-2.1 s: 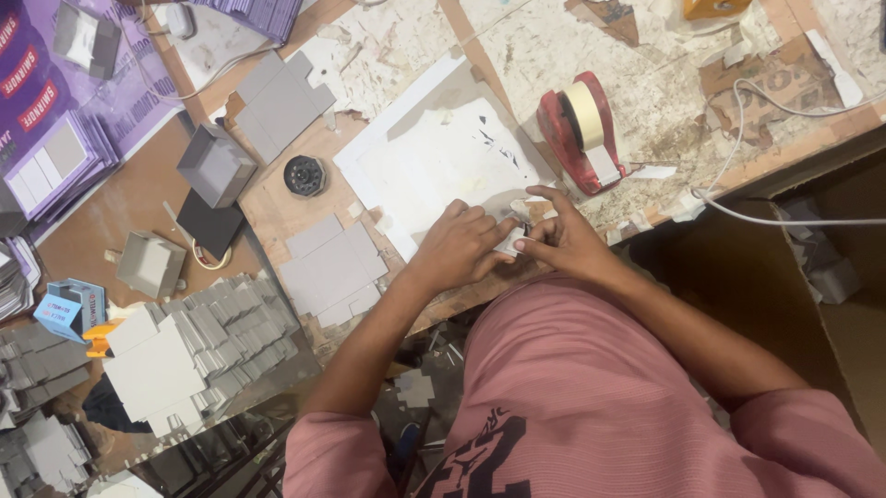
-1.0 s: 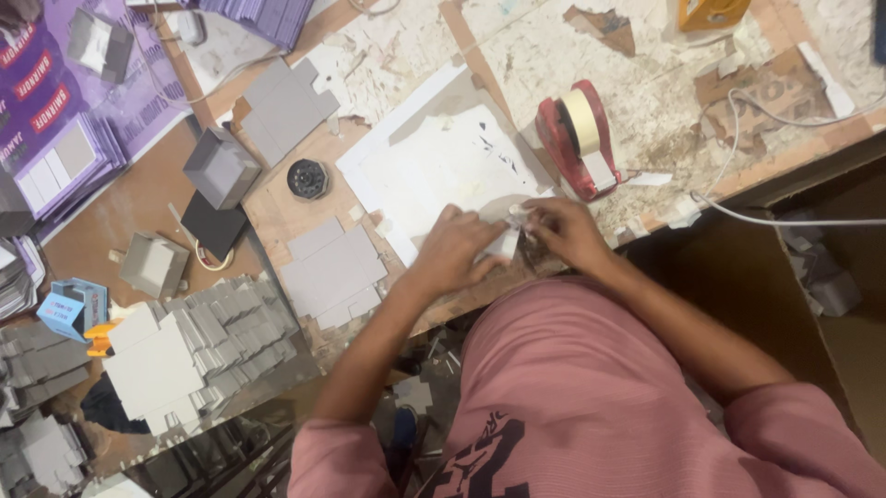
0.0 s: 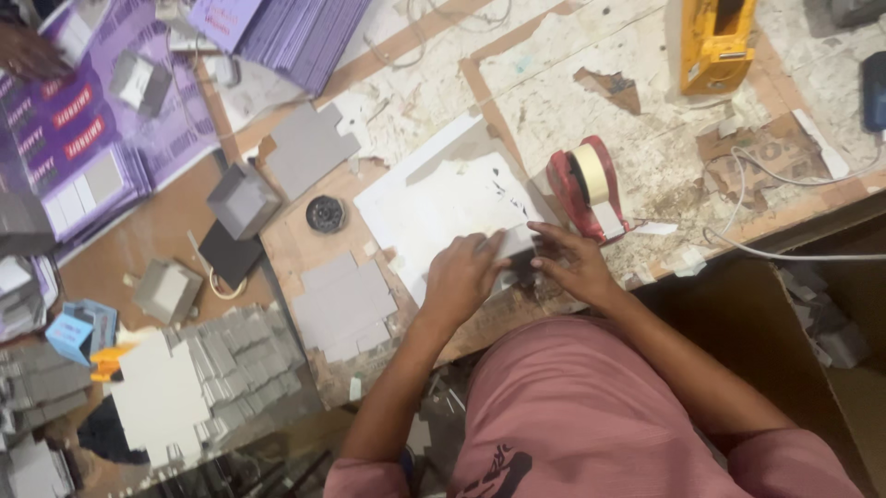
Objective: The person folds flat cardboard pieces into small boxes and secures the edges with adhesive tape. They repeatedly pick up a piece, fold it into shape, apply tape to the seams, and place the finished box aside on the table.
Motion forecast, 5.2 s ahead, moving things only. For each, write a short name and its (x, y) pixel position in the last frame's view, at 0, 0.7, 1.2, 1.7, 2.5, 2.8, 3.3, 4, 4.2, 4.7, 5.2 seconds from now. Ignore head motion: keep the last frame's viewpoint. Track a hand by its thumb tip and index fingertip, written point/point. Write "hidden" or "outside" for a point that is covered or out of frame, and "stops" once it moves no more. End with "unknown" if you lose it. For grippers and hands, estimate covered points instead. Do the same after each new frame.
grey cardboard box: (512, 252) (568, 278) hidden hidden hidden hidden hidden hidden hidden hidden hidden
grey cardboard box blank: (343, 304) (343, 304) (343, 304) (324, 302) (419, 269) (430, 255) (443, 246) (454, 253) (466, 248) (474, 232) (473, 231)
left hand: (503, 266)/(499, 230) (498, 241)/(488, 204) (394, 276)/(381, 251) (385, 315)/(368, 246) (415, 315)/(367, 255) (417, 271)/(401, 237) (428, 239)/(424, 217) (467, 257)/(455, 226) (456, 237)/(482, 213) (466, 250)/(487, 223) (463, 253)/(488, 228)
right hand: (536, 266)/(534, 228) (613, 261)/(594, 257) (813, 367)/(814, 363) (764, 378)/(774, 363) (489, 253)/(483, 231) (489, 260)/(499, 212) (480, 227)/(478, 200) (489, 228)/(483, 220) (491, 227)/(479, 215) (503, 244)/(482, 212) (498, 246)/(485, 210)

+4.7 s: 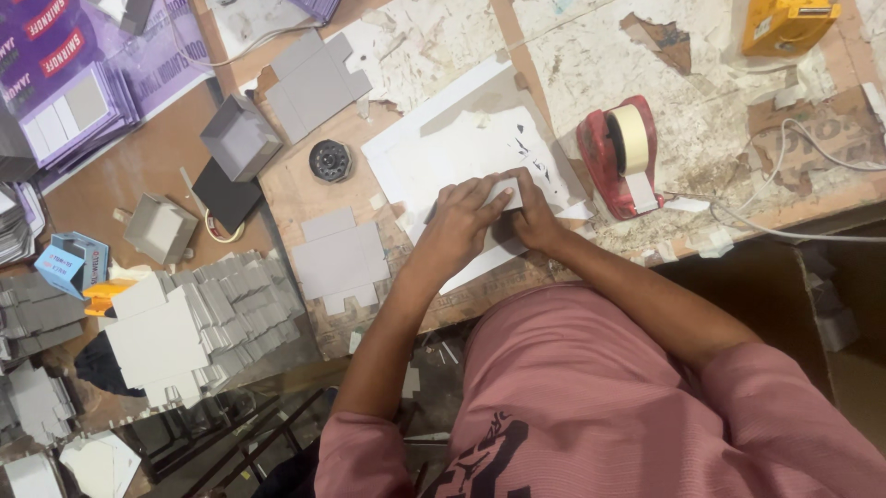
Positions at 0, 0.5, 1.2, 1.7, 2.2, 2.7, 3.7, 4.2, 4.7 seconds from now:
grey cardboard box blank: (498, 203) (498, 203) (495, 204) (497, 204) (496, 204) (494, 211) (501, 210) (495, 214) (508, 226)
strip of masking tape: hidden hidden hidden (639, 187) (620, 236) (520, 184) (517, 195) hidden hidden
left hand: (485, 219)/(509, 190) (482, 221)/(510, 196) (482, 218)/(510, 194) (481, 219)/(508, 194) (482, 219)/(508, 194) (487, 223)/(509, 196) (494, 224)/(495, 175) (509, 216)/(466, 158) (512, 194)/(463, 159)
right hand: (523, 212)/(502, 177) (518, 214)/(507, 175) (644, 174)/(637, 188) (648, 207)/(641, 215) (626, 238)/(625, 229) (524, 194)/(534, 133) (514, 191)/(503, 180) (511, 274)/(510, 239) (517, 239)/(514, 231)

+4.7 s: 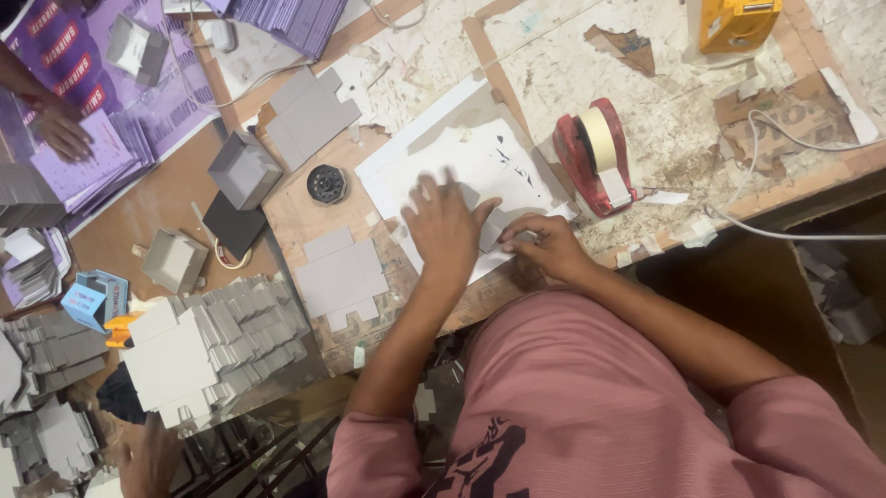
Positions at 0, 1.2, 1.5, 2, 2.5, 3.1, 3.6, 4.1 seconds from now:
grey cardboard box blank: (489, 231) (493, 217) stops
strip of masking tape: hidden hidden hidden hidden hidden hidden (619, 189) (554, 240)
left hand: (496, 202)/(447, 172) (500, 237)/(501, 197) stops
right hand: (507, 246)/(503, 239) (508, 215)/(502, 209) (519, 215)/(519, 199) (623, 183)/(615, 186) (649, 222)/(655, 225) (612, 187)/(678, 123) (633, 207)/(684, 169) (567, 241)/(602, 172)

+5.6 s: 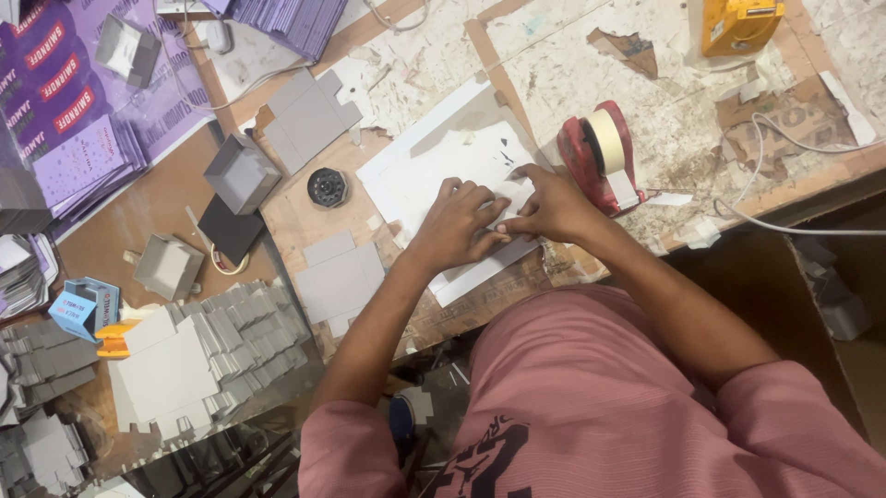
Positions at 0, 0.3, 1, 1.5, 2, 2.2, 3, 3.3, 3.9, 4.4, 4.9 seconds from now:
grey cardboard box blank: (494, 217) (496, 217) (498, 223) (474, 202) (499, 206) (501, 205) (503, 211) (502, 210) (502, 207) (497, 203) (508, 223)
left hand: (506, 241)/(507, 204) (505, 239)/(506, 204) (504, 247)/(505, 211) (494, 251)/(496, 238) (507, 224)/(507, 189) (508, 223)/(509, 191) (508, 222)/(510, 193) (507, 222)/(506, 188) (509, 227)/(500, 171) (507, 222)/(495, 169) (508, 201)/(466, 212)
right hand: (502, 228)/(511, 175) (507, 231)/(518, 158) (522, 197)/(535, 148) (515, 211)/(535, 140) (523, 216)/(530, 154) (523, 216)/(529, 153) (527, 199)/(537, 141) (517, 203)/(527, 147) (516, 199)/(504, 190) (521, 206)/(519, 190) (533, 246)/(527, 230)

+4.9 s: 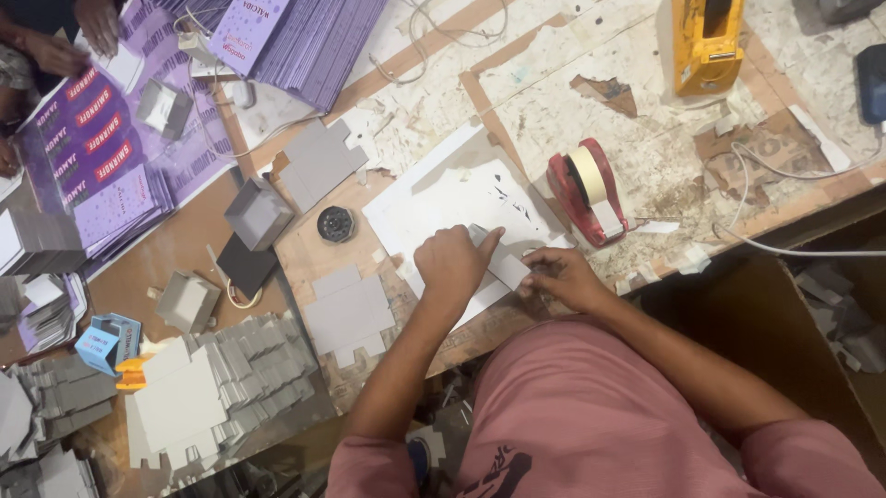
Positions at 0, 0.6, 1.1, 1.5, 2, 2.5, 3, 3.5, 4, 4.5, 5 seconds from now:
grey cardboard box blank: (501, 261) (510, 274) (512, 272) (511, 277) (507, 275) (506, 274) (506, 275) (507, 276) (506, 261) (594, 309) hidden
strip of masking tape: hidden hidden (604, 214) (595, 237) (583, 268) (529, 270) (521, 271) (517, 277) hidden hidden hidden
left hand: (500, 240)/(462, 251) (517, 299)/(517, 252) (518, 290)/(513, 249) (518, 295)/(512, 252) (515, 298)/(509, 253) (515, 299)/(509, 252) (515, 301)/(511, 251) (514, 302)/(512, 253) (525, 312)/(521, 294) (518, 319)/(515, 315) (429, 295)/(418, 282)
right hand: (526, 283)/(520, 268) (533, 276)/(531, 259) (610, 215)/(603, 225) (637, 253)/(639, 256) (585, 276)/(598, 255) (528, 276)/(545, 257) (517, 279)/(538, 260) (525, 284)/(520, 286) (538, 322)/(528, 301) (643, 346)/(636, 335) (798, 383)/(821, 373)

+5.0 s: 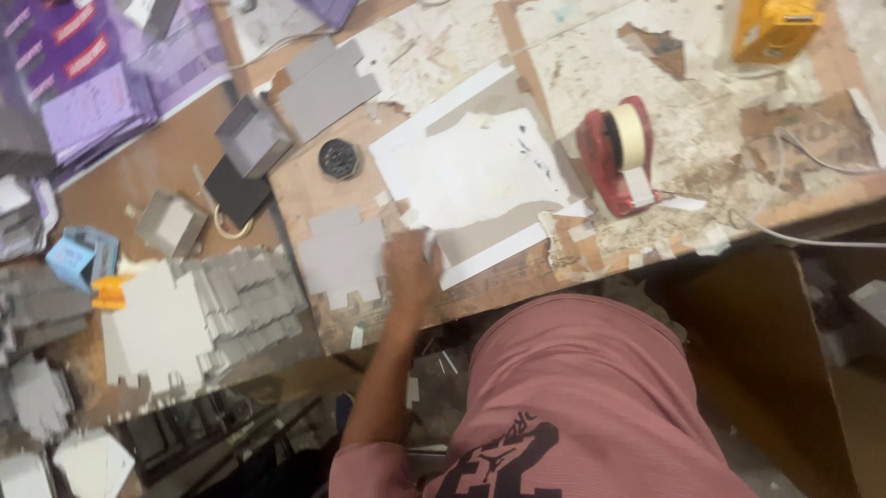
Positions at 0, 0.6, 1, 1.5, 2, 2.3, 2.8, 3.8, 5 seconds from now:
grey cardboard box blank: (345, 256) (339, 273) (386, 192) (471, 236) (506, 226) (505, 218) (507, 225) (478, 238) (453, 223)
left hand: (438, 244)/(426, 228) (380, 280)/(374, 231) (394, 232)/(390, 242) (493, 235)/(470, 242) (494, 238)/(506, 201) (499, 237)/(506, 190) (521, 241)/(512, 196) (490, 252)/(454, 204) (447, 215)/(426, 201)
right hand: (800, 372)/(824, 364) (682, 341)/(703, 317) (553, 317)/(548, 262) (523, 258)/(503, 218) (539, 226)/(514, 196) (541, 225)/(523, 187) (524, 221)/(525, 193) (530, 228)/(495, 207) (494, 203)/(494, 154)

